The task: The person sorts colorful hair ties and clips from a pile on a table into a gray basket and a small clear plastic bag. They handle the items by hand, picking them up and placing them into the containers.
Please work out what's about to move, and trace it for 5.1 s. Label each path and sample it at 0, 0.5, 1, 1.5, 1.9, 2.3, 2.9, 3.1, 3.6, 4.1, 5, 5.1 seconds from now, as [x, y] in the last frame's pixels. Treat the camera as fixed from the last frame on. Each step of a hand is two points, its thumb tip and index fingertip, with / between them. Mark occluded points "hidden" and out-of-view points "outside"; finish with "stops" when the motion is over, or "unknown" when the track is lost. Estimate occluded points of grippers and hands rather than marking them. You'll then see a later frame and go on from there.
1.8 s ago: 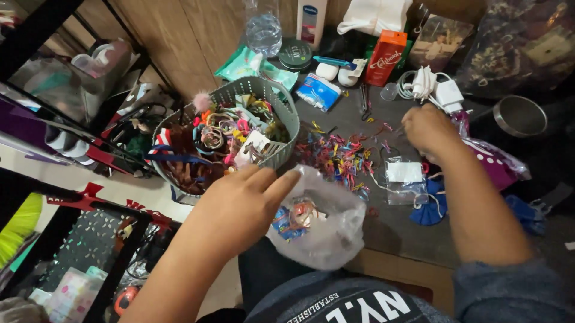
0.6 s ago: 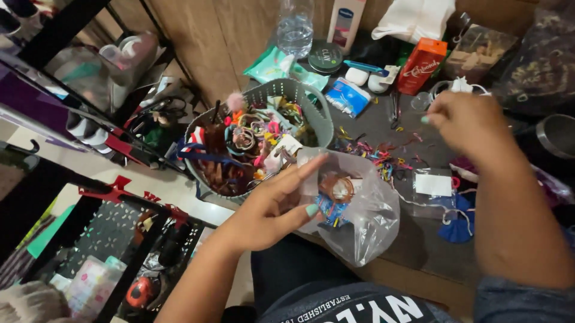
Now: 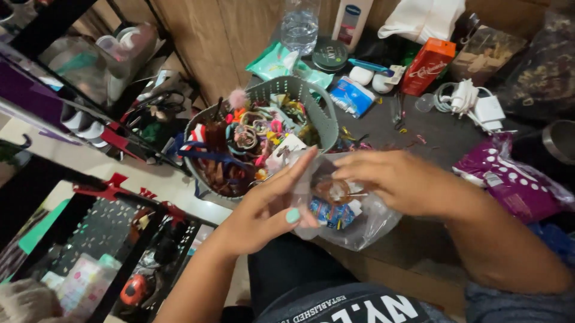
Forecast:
translucent white plastic bag: [346, 205] [324, 210] [319, 216] [336, 207] [340, 208] [329, 206] [324, 218] [332, 215] [318, 227] [327, 221] [328, 232] [331, 231]
thin brown rubber band: hidden hidden [412, 119] [379, 129] hidden hidden hidden hidden hidden hidden hidden hidden
thin brown rubber band: hidden hidden hidden hidden hidden hidden hidden hidden [375, 160] [402, 152] hidden hidden
left hand: [300, 215]/[312, 155] [246, 222]/[264, 166] [241, 232]/[256, 179] [279, 217]/[292, 152] [274, 225]/[289, 162] [241, 224]/[267, 171] [238, 228]/[265, 178] [250, 220]/[277, 170] [232, 231]/[258, 181] [239, 240]/[267, 180] [248, 246]/[273, 190] [251, 247]/[277, 182]
right hand: [373, 186]/[335, 177] [414, 144]/[405, 142] [424, 115]/[409, 117] [408, 120]/[399, 114] [394, 136]/[362, 130] [404, 117]/[400, 115] [345, 117]/[340, 124] [373, 104]/[355, 101] [371, 157]/[368, 160] [406, 143]/[398, 130] [387, 164]/[384, 163] [395, 154]/[391, 155]

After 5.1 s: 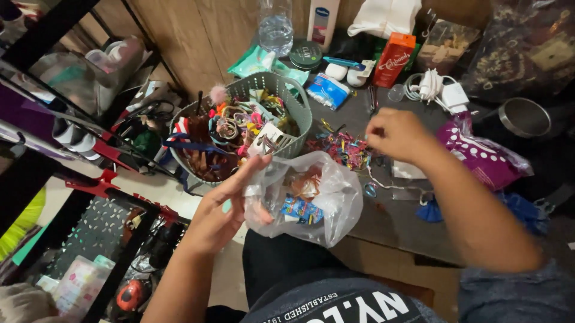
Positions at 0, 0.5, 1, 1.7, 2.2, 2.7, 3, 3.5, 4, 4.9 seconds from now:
translucent white plastic bag: [305, 197] [316, 188] [313, 182] [338, 167] [295, 200] [275, 205] [259, 215] [262, 212] [259, 206] [392, 83]
left hand: [231, 210]/[257, 159] [254, 182]/[274, 137] [246, 185]/[268, 137] [304, 153]/[317, 85] [198, 184]/[245, 121] [174, 200]/[221, 141] [144, 220]/[194, 150] [156, 212]/[197, 148] [151, 200]/[195, 132] outside
right hand: [372, 138]/[369, 139] [319, 171]/[295, 165] [378, 208]/[385, 204] [376, 152]/[371, 143] [386, 122]/[372, 105] [363, 115]/[351, 99] [360, 122]/[348, 102] [300, 120]/[293, 102] [326, 127]/[327, 136] [328, 160]/[324, 148]

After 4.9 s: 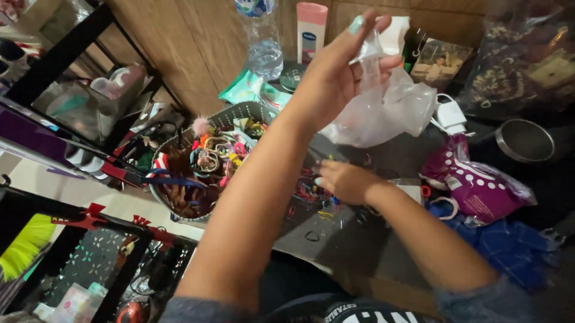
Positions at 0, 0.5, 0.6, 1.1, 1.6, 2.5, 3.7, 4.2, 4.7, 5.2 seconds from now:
translucent white plastic bag: [382, 108] [361, 112] [362, 122] stops
blue fabric bow with cord: [418, 240] [418, 240] [418, 240] [418, 240] [420, 216] [282, 223] [255, 137] [246, 138] stops
small clear bag with white label: [409, 191] [394, 201] [392, 203] [404, 151] [404, 151] [404, 151] [404, 151] [404, 151] [404, 151] hidden
pale pink hair tie: [444, 208] [444, 208] [444, 208] [444, 208] [444, 208] [444, 208] [444, 208] [422, 213] [379, 214] [214, 214]
yellow beaded hair tie: hidden hidden hidden hidden hidden [430, 210] [430, 210] [428, 209] [366, 201] [197, 190]
left hand: [358, 36]/[380, 14] [322, 102]/[312, 39] [319, 133]/[322, 70] [332, 254]/[332, 244] [293, 271]/[302, 256] [280, 234]/[272, 221] [245, 139]/[248, 127] [266, 214]/[278, 198] [279, 250]/[289, 221] [194, 208]/[188, 194]
right hand: [321, 186]/[316, 172] [398, 228]/[396, 200] [396, 226]/[396, 211] [417, 199]/[424, 177] [458, 192]/[456, 183] [299, 244]/[293, 221] [434, 207]/[437, 193] [442, 219]/[425, 192] [371, 208]/[371, 195] [204, 188]/[205, 182]

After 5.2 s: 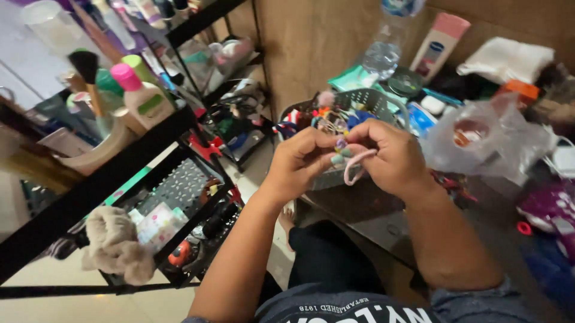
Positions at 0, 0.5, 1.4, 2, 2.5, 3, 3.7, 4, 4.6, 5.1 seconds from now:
pale pink hair tie: [358, 167] [364, 156] [378, 126] [366, 129] [365, 132] [362, 133] [335, 129] [339, 153] stops
yellow beaded hair tie: [341, 144] [343, 134] [345, 125] [344, 127] [342, 121] [340, 115] hidden hidden [340, 155] [340, 155]
small bright red hair tie: [524, 228] [524, 228] [524, 228] [524, 228] [524, 228] [524, 228] [522, 225] [522, 223] [415, 145] [395, 139]
left hand: [340, 157]/[339, 144] [339, 137]/[344, 133] [345, 130]/[352, 118] [342, 125]/[342, 119] [353, 134]/[352, 142] [337, 117]/[335, 107] [329, 123]/[335, 116] [325, 122]/[333, 103] [333, 155]/[344, 150] [320, 165]/[327, 158]
right hand: [345, 145]/[347, 140] [347, 139]/[347, 138] [376, 123]/[376, 103] [355, 128]/[354, 119] [358, 126]/[353, 124] [364, 126]/[363, 116] [459, 155]/[456, 150] [518, 225]/[528, 227] [416, 154]/[416, 150] [406, 151]/[398, 143]

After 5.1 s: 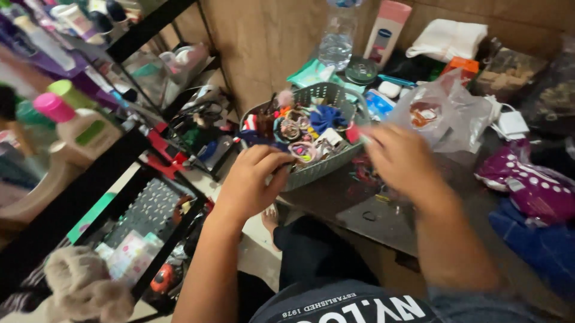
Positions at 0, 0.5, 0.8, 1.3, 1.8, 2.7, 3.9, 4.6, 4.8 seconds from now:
small clear bag with white label: hidden hidden [469, 150] [469, 150] [475, 153] [484, 159] [379, 229] [353, 216] [362, 214]
small bright red hair tie: [352, 134] [468, 247] [468, 247] [457, 232] hidden hidden hidden hidden hidden
bunch of small colorful elastics: hidden hidden hidden hidden hidden [406, 172] [406, 172] [391, 168] [399, 167]
left hand: [287, 167]/[292, 159] [321, 304]/[400, 312] [338, 302]/[430, 318] [367, 223]/[374, 201] [375, 227]/[380, 190] [365, 226]/[373, 216] [365, 252]/[366, 243] [342, 220]/[339, 217] [355, 212]/[347, 209]
right hand: [369, 140]/[360, 133] [456, 169]/[456, 158] [503, 154]/[500, 152] [439, 244]/[439, 242] [375, 112]/[368, 102] [495, 174]/[496, 163] [379, 221]/[383, 208] [390, 180]/[390, 165] [406, 171]/[404, 163]

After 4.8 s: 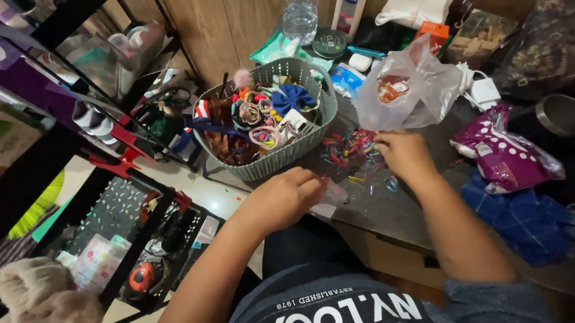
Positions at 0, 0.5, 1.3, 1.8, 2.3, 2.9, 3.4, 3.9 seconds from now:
small clear bag with white label: [330, 197] [367, 163] [360, 165] [357, 156] [343, 165] [326, 172] [335, 169] [333, 174]
bunch of small colorful elastics: [370, 144] [383, 143] [392, 166] hidden hidden hidden hidden hidden
small dark blue hair tie: hidden hidden hidden hidden [407, 138] [251, 100] hidden hidden
left hand: [321, 196]/[314, 193] [367, 164]/[368, 165] [354, 166]/[359, 165] [346, 169]/[347, 167] [333, 182]/[333, 181] [322, 184]/[321, 183] [312, 184]/[333, 176] [315, 188]/[324, 182]
right hand: [379, 147]/[376, 139] [384, 142]/[389, 133] [401, 153]/[401, 143] [382, 176]/[381, 171] [411, 144]/[409, 135] [267, 108]/[250, 100] [406, 169]/[409, 159] [410, 160]/[410, 158]

